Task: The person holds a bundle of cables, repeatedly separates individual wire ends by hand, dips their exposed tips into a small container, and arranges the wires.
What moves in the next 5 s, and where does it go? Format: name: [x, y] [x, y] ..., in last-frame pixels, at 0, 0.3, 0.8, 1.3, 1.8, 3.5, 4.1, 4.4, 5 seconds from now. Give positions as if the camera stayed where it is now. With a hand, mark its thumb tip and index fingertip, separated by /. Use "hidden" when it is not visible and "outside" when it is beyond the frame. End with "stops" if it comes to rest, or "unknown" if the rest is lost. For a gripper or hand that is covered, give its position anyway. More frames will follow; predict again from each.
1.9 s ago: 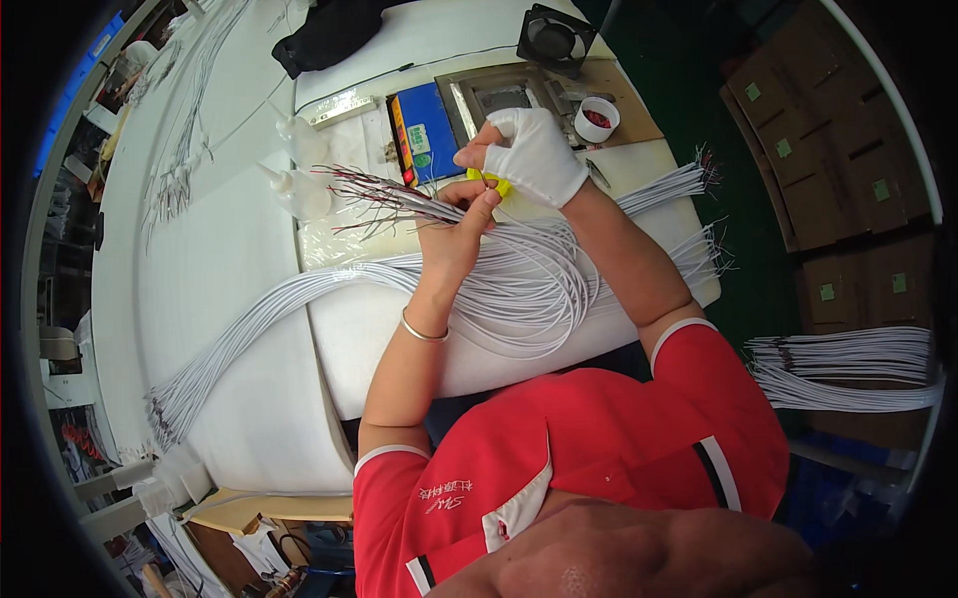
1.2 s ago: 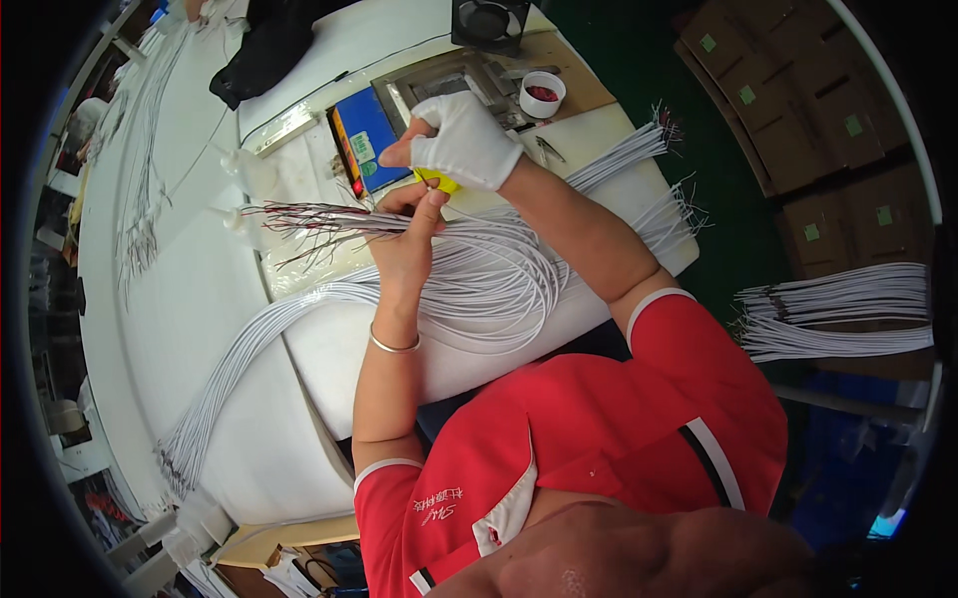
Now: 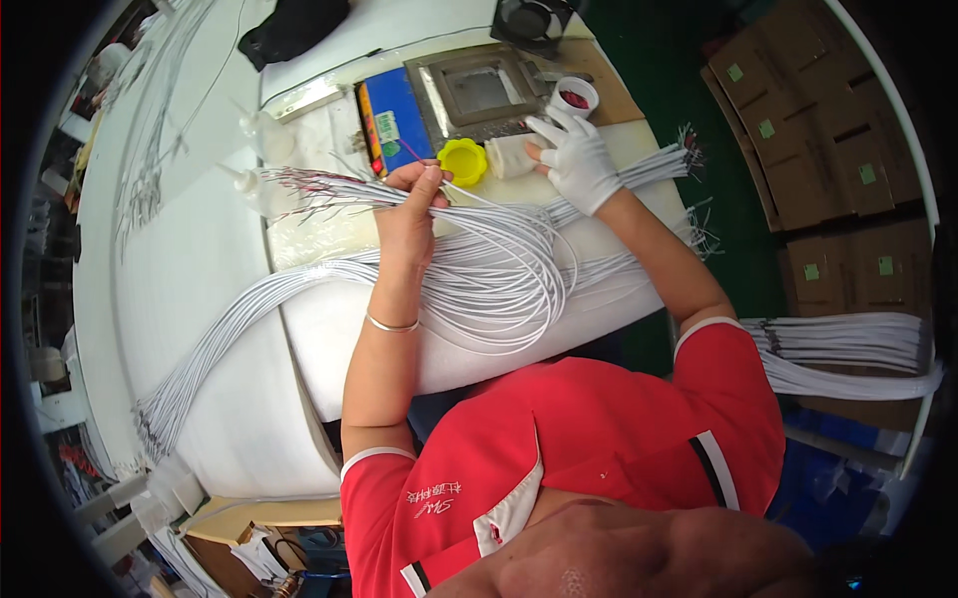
bundle of white cables: [516, 242] [510, 246] [513, 253] [509, 245] [507, 238] [531, 231] [500, 221] [507, 231] [506, 228]
single white cable: [575, 262] [577, 259] [581, 242] [575, 214] [580, 202] hidden hidden hidden hidden
left hand: [434, 171]/[434, 165] [435, 170]/[432, 161] [415, 162]/[419, 153] [393, 167]/[402, 159] [380, 165]/[388, 159] [364, 163]/[387, 162] [341, 172]/[361, 168] [331, 173]/[360, 170] [381, 170]/[418, 178]
right hand: [542, 165]/[531, 147] [521, 164]/[521, 149] [480, 123]/[479, 113] [479, 118]/[481, 119] [493, 80]/[496, 78] [714, 202]/[721, 183] [509, 222]/[511, 181] [505, 301]/[525, 204] [506, 237]/[506, 206]

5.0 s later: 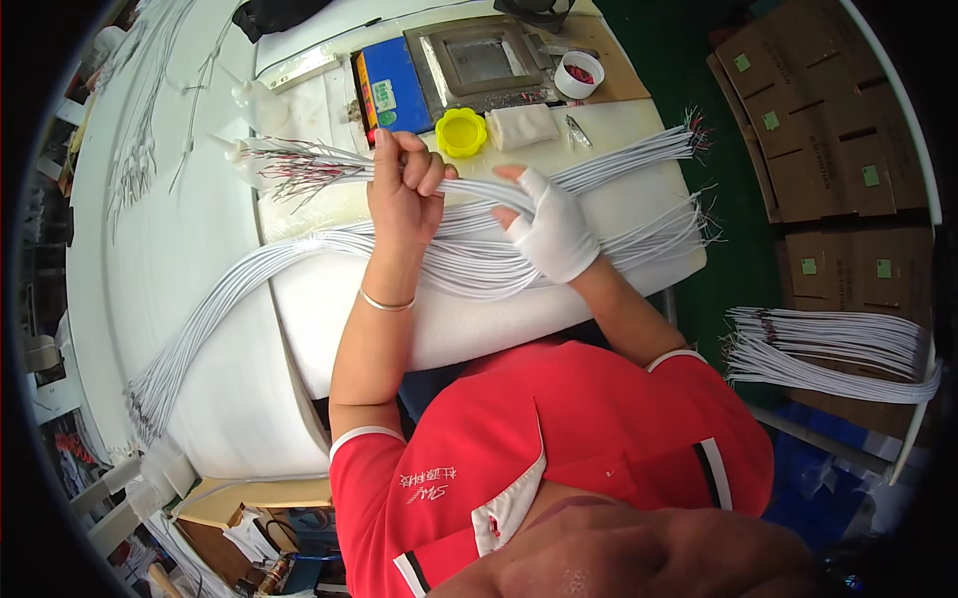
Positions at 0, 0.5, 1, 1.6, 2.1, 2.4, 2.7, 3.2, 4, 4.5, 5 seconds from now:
bundle of white cables: [506, 200] [496, 192] [501, 195] [506, 212] [504, 220] [521, 218] [523, 218] [524, 219] [527, 221] [532, 227] [524, 224]
single white cable: hidden hidden [476, 159] [471, 162] [474, 170] [514, 197] [513, 194] [518, 194] [520, 201] [532, 218] [552, 245]
left hand: [377, 137]/[416, 145] [370, 137]/[411, 120] [417, 138]/[425, 121] [408, 139]/[427, 142] [441, 147]/[445, 143] [454, 150]/[459, 151] [455, 151]/[461, 148] [460, 154]/[463, 151] [470, 158]/[472, 157] [464, 154]/[466, 152] [438, 148]/[447, 144]
right hand: [505, 210]/[507, 178] [478, 186]/[477, 164] [492, 166]/[497, 156] [478, 173]/[486, 164] [477, 176]/[478, 165] [466, 138]/[463, 119] [455, 135]/[453, 130] [453, 107]/[442, 110] [441, 97]/[437, 101] [419, 72]/[440, 76] [590, 45]/[589, 29]

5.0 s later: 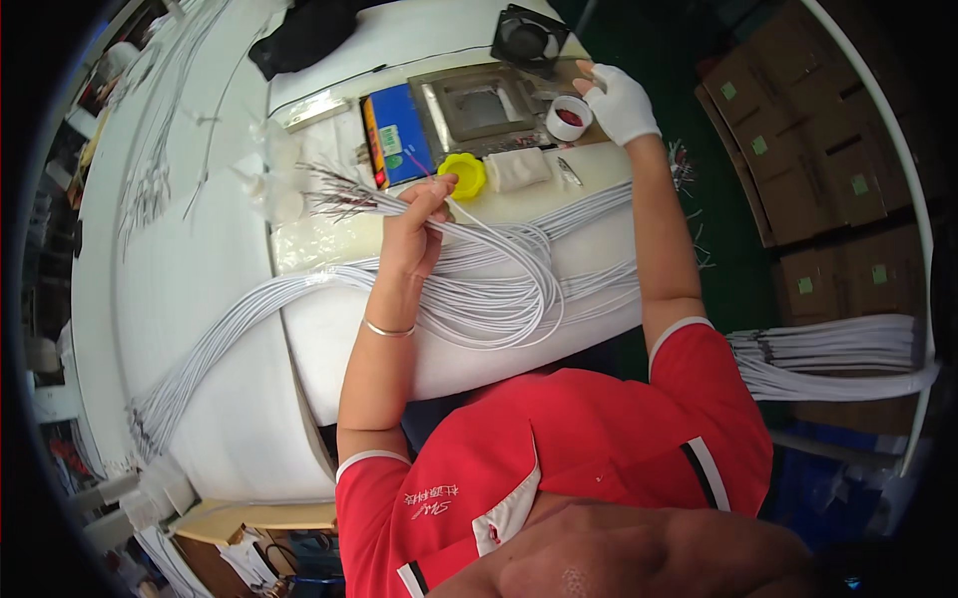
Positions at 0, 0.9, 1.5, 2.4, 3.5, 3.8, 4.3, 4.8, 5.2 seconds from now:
bundle of white cables: [521, 257] [518, 241] [520, 238] [516, 223] [522, 228] [507, 230] [516, 230] [515, 233] [518, 246]
single white cable: [548, 277] [550, 231] [548, 233] [533, 211] hidden hidden hidden hidden hidden
single white cable: hidden hidden hidden hidden [517, 190] [472, 196] [481, 203] [498, 192] [479, 200]
left hand: [442, 187]/[450, 184] [396, 174]/[418, 177] [400, 172]/[416, 176] [398, 174]/[399, 170] [398, 169]/[402, 169] [405, 172]/[414, 170] [409, 169]/[420, 168] [427, 177]/[422, 174] [445, 183]/[435, 179]
right hand: [580, 86]/[579, 71] [490, 122]/[491, 127] [483, 120]/[484, 122] [486, 91]/[491, 89] [543, 209]/[551, 200] [497, 199]/[502, 189] [500, 210]/[505, 197] [528, 205]/[531, 197] [475, 206]/[481, 197]

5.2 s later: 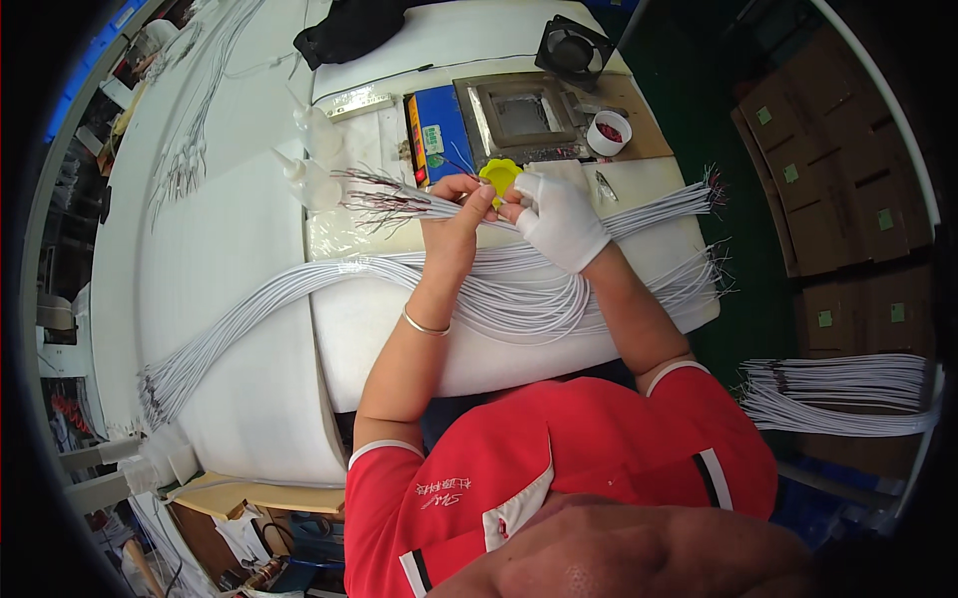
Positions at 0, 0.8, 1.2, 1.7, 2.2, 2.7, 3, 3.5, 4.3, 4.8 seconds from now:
single white cable: [516, 209] [517, 213] [546, 243] [544, 244] [548, 245] [552, 247] [552, 249] [559, 252] [546, 253] [595, 240]
left hand: [485, 189]/[476, 185] [489, 191]/[483, 180] [492, 191]/[493, 191] [493, 193]/[494, 194] [493, 194]/[498, 196] [507, 199]/[506, 198] [504, 200]/[505, 197] [501, 196]/[498, 193] [471, 185]/[467, 191] [436, 175]/[448, 176]
right hand: [513, 215]/[519, 206] [506, 216]/[508, 210] [497, 182]/[500, 167] [496, 184]/[495, 180] [494, 170]/[485, 165] [483, 162]/[489, 152] [486, 148]/[484, 147] [463, 146]/[485, 151] [510, 189]/[498, 182] [523, 131]/[524, 136]

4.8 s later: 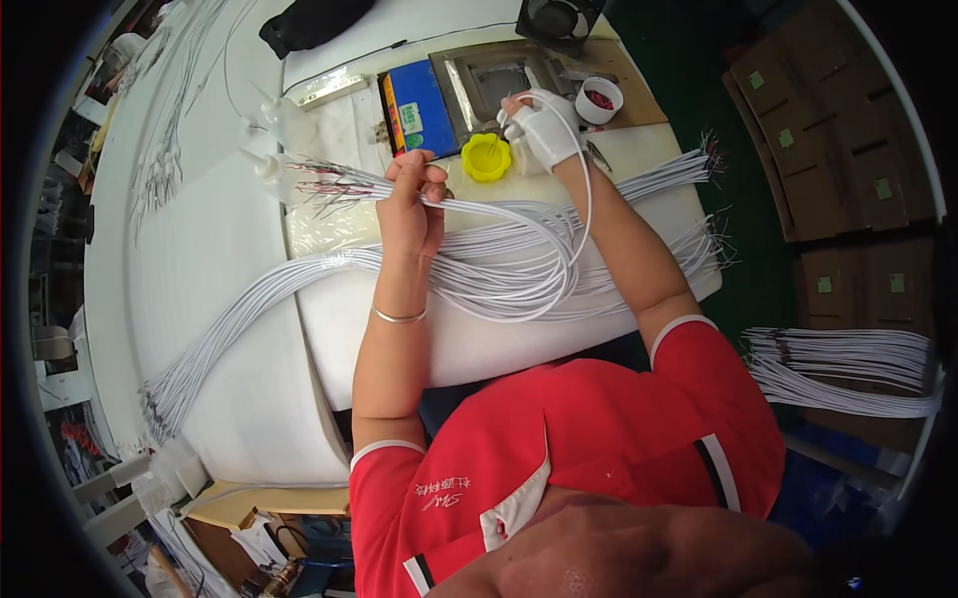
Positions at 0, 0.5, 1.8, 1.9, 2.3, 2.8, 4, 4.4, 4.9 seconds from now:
bundle of white cables: [539, 236] [540, 235] [546, 224] [546, 218] [537, 227] [538, 219] [543, 244] stops
single white cable: [588, 212] [587, 214] [607, 231] [619, 241] hidden hidden hidden hidden hidden
single white cable: hidden hidden hidden hidden [514, 197] [550, 176] [553, 248] [560, 248] [566, 260]
left hand: [413, 157]/[426, 157] [420, 156]/[431, 157] [407, 153]/[423, 150] [412, 150]/[427, 147] [421, 159]/[426, 158] [449, 160]/[447, 159] [479, 176]/[476, 179] [477, 176]/[480, 177] [492, 182]/[486, 182]
right hand: [505, 102]/[506, 107] [499, 108]/[503, 109] [641, 109]/[642, 102] [697, 158]/[699, 151] [587, 201]/[588, 187] [560, 184]/[564, 180] [485, 165]/[489, 154] [484, 153]/[479, 157] [467, 138]/[470, 139]

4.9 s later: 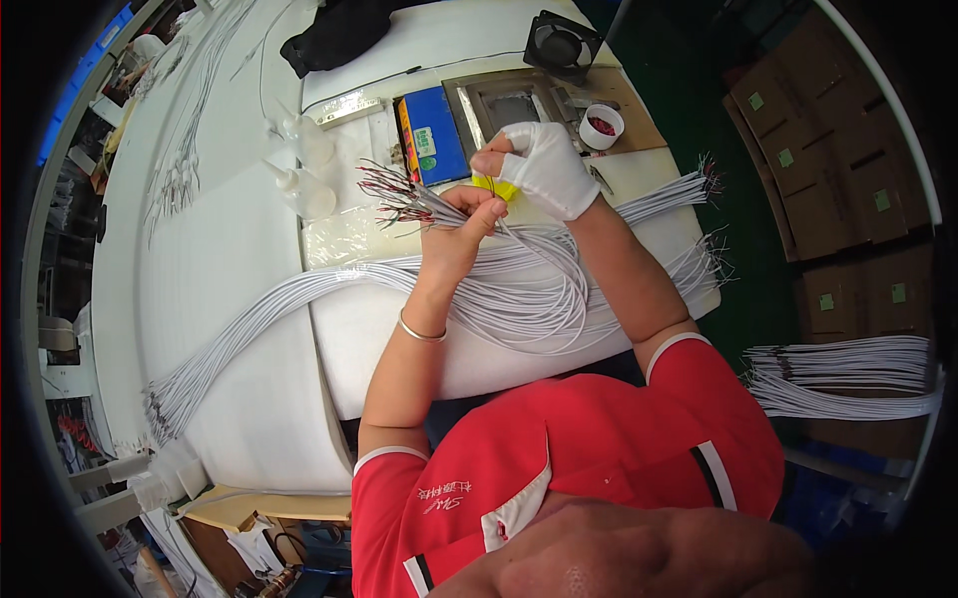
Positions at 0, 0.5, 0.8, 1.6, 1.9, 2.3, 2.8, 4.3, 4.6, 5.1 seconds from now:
bundle of white cables: [548, 266] [551, 269] [553, 267] [543, 259] [550, 270] [551, 262] [549, 260] [546, 246] [541, 245] [546, 260]
single white cable: [569, 277] [574, 282] [583, 287] [583, 297] [581, 306] [576, 237] [576, 240] [618, 247] hidden hidden
left hand: [500, 203]/[494, 203] [505, 207]/[497, 204] [504, 209]/[495, 206] [469, 188]/[469, 196] [455, 180]/[464, 186] [432, 177]/[446, 188] [437, 178]/[450, 189] [439, 179]/[444, 179] [452, 178]/[455, 180] [455, 188]/[470, 191]
right hand: [478, 162]/[481, 163] [482, 153]/[488, 166] [469, 164]/[489, 168] [572, 135]/[570, 113] [498, 218]/[478, 212] [518, 127]/[520, 130] [512, 135]/[517, 137] [624, 127]/[622, 122] [722, 249]/[728, 230] [517, 217]/[523, 214]

